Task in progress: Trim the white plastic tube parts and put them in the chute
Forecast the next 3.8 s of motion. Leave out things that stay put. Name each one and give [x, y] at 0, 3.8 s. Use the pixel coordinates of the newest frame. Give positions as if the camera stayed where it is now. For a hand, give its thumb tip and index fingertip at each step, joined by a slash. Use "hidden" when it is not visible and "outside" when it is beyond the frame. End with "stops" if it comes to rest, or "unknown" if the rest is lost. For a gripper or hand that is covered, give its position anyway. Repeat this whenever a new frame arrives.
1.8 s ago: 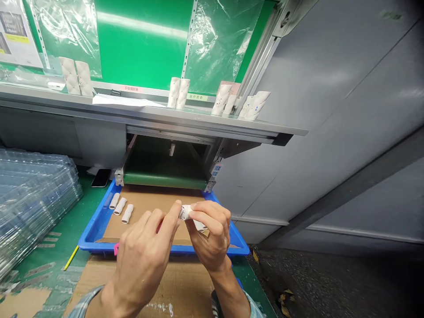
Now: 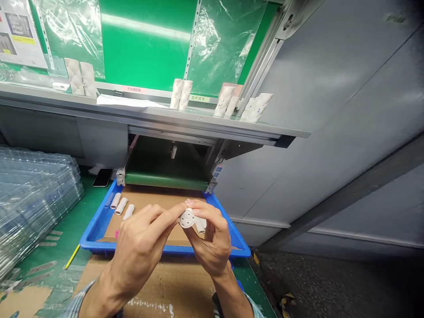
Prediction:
pink-handled trimming knife: [118, 235] [148, 235]
left hand: [173, 220]/[187, 206] [147, 236]/[153, 231]

